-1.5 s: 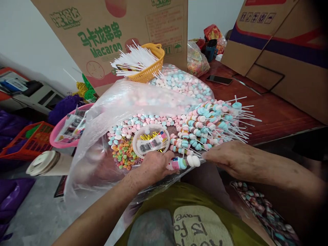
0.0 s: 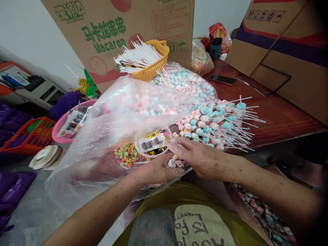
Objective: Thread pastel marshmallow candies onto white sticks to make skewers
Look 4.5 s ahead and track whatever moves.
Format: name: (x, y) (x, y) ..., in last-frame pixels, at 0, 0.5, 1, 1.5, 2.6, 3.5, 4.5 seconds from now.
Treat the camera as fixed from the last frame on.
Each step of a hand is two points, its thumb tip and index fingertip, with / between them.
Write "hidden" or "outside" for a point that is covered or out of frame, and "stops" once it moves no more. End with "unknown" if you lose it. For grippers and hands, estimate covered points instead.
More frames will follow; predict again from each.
marshmallow skewer: (175, 163) (163, 182) (156, 179) hidden (132, 172) (157, 154) (153, 170)
clear printed candy wrapper: (176, 162) (163, 182) (156, 179) hidden (132, 172) (157, 155) (153, 170)
gold twist tie: hidden hidden hidden hidden (154, 134) (161, 150) (158, 149)
left hand: (187, 173)/(186, 166) (181, 171)/(178, 181) (169, 168)/(165, 180) (159, 171)/(163, 168) (139, 152)/(141, 159) (160, 154)/(163, 158) (158, 153)/(162, 160)
right hand: (194, 158)/(166, 144) (172, 160)/(173, 166) (176, 155)/(166, 148) (164, 173)/(168, 181) (160, 135)/(159, 136) (163, 152)/(170, 161) (158, 152)/(164, 160)

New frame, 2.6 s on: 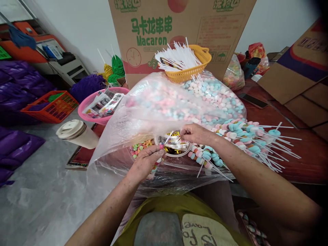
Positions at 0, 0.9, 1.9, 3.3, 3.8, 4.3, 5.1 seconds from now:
marshmallow skewer: (154, 167) (186, 158) (176, 172) (224, 154) (248, 178) hidden hidden
clear printed candy wrapper: (154, 167) (185, 158) (176, 172) (224, 153) (249, 176) hidden hidden
gold twist tie: (177, 135) (191, 155) (185, 153) (221, 167) hidden hidden hidden
left hand: (166, 150)/(165, 157) (192, 159)/(193, 164) (187, 156)/(187, 165) unknown
right hand: (183, 139)/(181, 139) (193, 158)/(195, 169) (185, 155)/(188, 165) (220, 172)/(222, 182) (246, 184)/(239, 176) unknown

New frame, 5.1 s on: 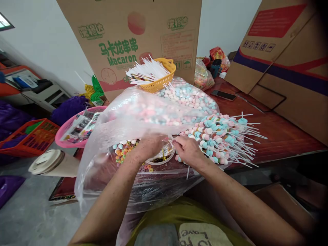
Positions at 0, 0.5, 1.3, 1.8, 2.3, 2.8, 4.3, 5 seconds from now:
marshmallow skewer: hidden hidden hidden hidden (183, 159) (188, 160) (191, 175) (188, 175)
clear printed candy wrapper: (167, 145) (176, 156) (184, 170) (179, 168) (170, 168) (166, 166) (177, 176) (163, 190)
left hand: (167, 144)/(169, 143) (178, 159)/(175, 159) (184, 176)/(179, 171) (173, 171)/(174, 181) (162, 174)/(166, 175) (153, 172)/(159, 169) (188, 187)/(178, 177) (197, 203)/(193, 154)
right hand: (173, 142)/(174, 149) (180, 156)/(178, 159) (185, 161)/(192, 173) (186, 160)/(182, 166) (186, 162)/(192, 172) (216, 159)/(216, 166) (213, 179)/(217, 184) (210, 174)/(207, 180)

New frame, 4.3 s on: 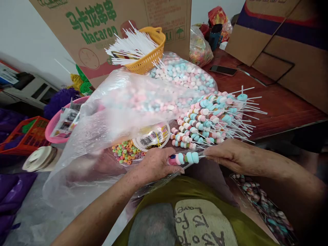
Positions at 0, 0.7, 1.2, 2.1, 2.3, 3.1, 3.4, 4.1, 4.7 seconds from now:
marshmallow skewer: (184, 159) (182, 159) (179, 158) (175, 162) (174, 162) (178, 163) (175, 161) (159, 174) (149, 176)
clear printed candy wrapper: (172, 161) (156, 175) (165, 164) (166, 164) (166, 164) (178, 163) (176, 160) (159, 174) (150, 176)
left hand: (183, 170)/(173, 161) (190, 185)/(187, 138) (171, 180)/(179, 150) (184, 177)/(190, 140) (165, 181)/(170, 169) (185, 177)/(182, 168) (187, 170)/(181, 168) (169, 161)/(171, 165) (165, 164)/(166, 171)
right hand: (207, 161)/(211, 165) (204, 156)/(202, 161) (208, 150)/(203, 153) (192, 162)/(190, 167) (206, 156)/(197, 157) (191, 161)/(190, 164) (193, 154)/(194, 161) (175, 147)/(176, 150) (167, 149)/(166, 153)

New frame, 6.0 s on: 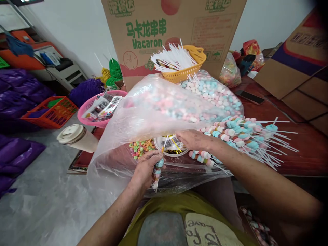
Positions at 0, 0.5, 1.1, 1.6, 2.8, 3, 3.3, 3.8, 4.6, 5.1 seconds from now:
marshmallow skewer: (157, 172) (157, 174) (156, 172) (172, 168) (180, 176) (181, 176) (176, 172) (185, 163) (207, 185) (183, 163)
clear printed candy wrapper: (157, 174) (156, 175) (155, 174) (172, 169) (179, 177) (181, 178) (176, 173) (185, 163) (207, 188) (182, 163)
gold twist tie: (177, 145) (175, 143) (186, 148) (201, 153) (193, 155) (194, 154) (192, 151) (200, 152) hidden hidden
left hand: (164, 154)/(161, 155) (163, 157)/(160, 157) (161, 156)/(159, 157) (182, 152)/(180, 152) (196, 158)/(190, 157) (198, 156)/(193, 159) (195, 151)/(190, 156) (202, 157)/(202, 157) (202, 130)/(220, 146) (185, 131)/(224, 160)
right hand: (184, 142)/(180, 142) (175, 142)/(175, 143) (173, 140)/(176, 144) (199, 158)/(194, 161) (194, 160)/(197, 169) (196, 157)/(196, 163) (195, 156)/(190, 161) (201, 158)/(201, 167) (226, 168)/(230, 180) (211, 166)/(216, 173)

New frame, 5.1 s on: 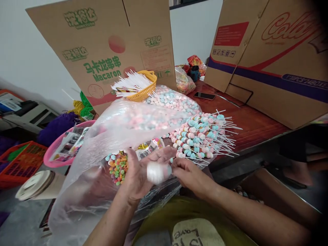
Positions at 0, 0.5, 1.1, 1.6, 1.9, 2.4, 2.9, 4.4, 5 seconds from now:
marshmallow skewer: (159, 172) (171, 156) (177, 155) (280, 219) hidden hidden hidden hidden hidden
clear printed candy wrapper: (158, 172) (171, 155) (177, 154) (280, 219) hidden hidden hidden hidden hidden
large clear plastic bag: (118, 133) (118, 133) (118, 133) (118, 133) (118, 133) (114, 125) (101, 129) (116, 122) (116, 122)
left hand: (133, 147)/(171, 159) (170, 158)/(178, 163) (180, 167)/(180, 175) (151, 153)/(147, 151) (152, 157)/(149, 162) (111, 152)/(105, 141) (109, 153)/(113, 150) (64, 200)/(59, 197) (153, 141)/(153, 141)
right hand: (171, 167)/(176, 172) (172, 165)/(178, 174) (174, 161)/(172, 158) (279, 198)/(283, 192) (239, 172)/(236, 173) (139, 128)/(139, 127) (144, 144)/(151, 151) (61, 210)/(54, 204) (172, 132)/(174, 133)

